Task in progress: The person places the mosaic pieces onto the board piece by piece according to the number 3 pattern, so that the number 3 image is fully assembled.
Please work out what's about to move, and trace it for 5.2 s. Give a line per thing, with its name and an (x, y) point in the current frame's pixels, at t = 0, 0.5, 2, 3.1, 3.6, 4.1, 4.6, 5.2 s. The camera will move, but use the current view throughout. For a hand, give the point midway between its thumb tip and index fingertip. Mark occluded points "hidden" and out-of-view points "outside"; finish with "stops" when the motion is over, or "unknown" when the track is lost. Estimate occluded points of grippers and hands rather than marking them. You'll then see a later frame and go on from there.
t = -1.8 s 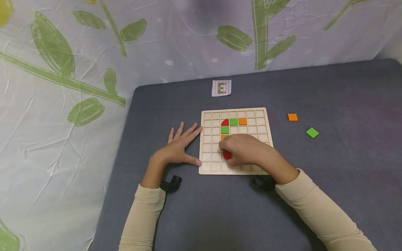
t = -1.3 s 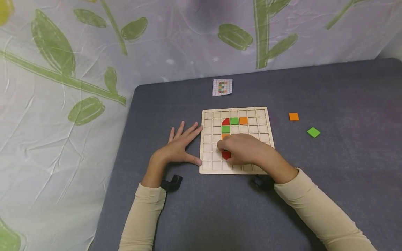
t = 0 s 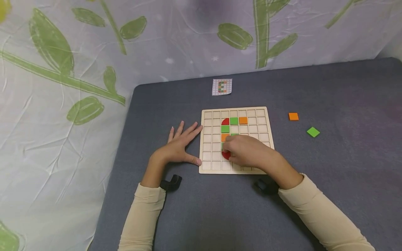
green square mosaic tile: (313, 132) (313, 132) (309, 131) (306, 126) (298, 128) (291, 129) (285, 133) (277, 136)
right hand: (226, 157) (225, 157) (310, 134) (301, 129) (298, 130) (292, 129) (285, 131) (277, 134)

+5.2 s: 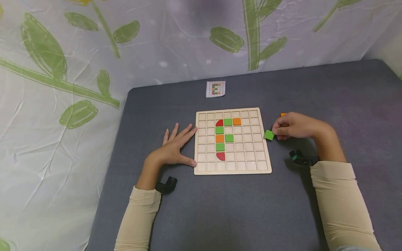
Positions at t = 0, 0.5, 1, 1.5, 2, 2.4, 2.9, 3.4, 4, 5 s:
green square mosaic tile: (269, 135) (262, 138) (258, 141) (252, 143) (245, 147) (240, 151) (235, 152) (231, 154) stops
right hand: (269, 134) (264, 137) (258, 140) (253, 142) (246, 146) (242, 148) (236, 149) (232, 151) (231, 153) (246, 134)

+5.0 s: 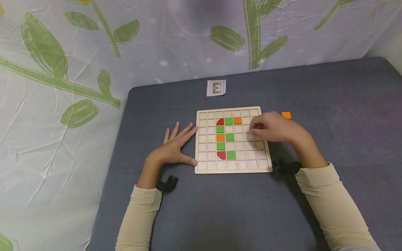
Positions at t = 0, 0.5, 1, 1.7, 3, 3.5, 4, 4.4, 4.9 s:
orange square mosaic tile: (286, 115) (286, 115) (287, 115) (291, 117) (284, 124) (274, 130) (265, 137) (259, 141) (254, 146)
right hand: (247, 133) (284, 113) (285, 116) (290, 120) (282, 126) (272, 132) (263, 139) (258, 144) (254, 147)

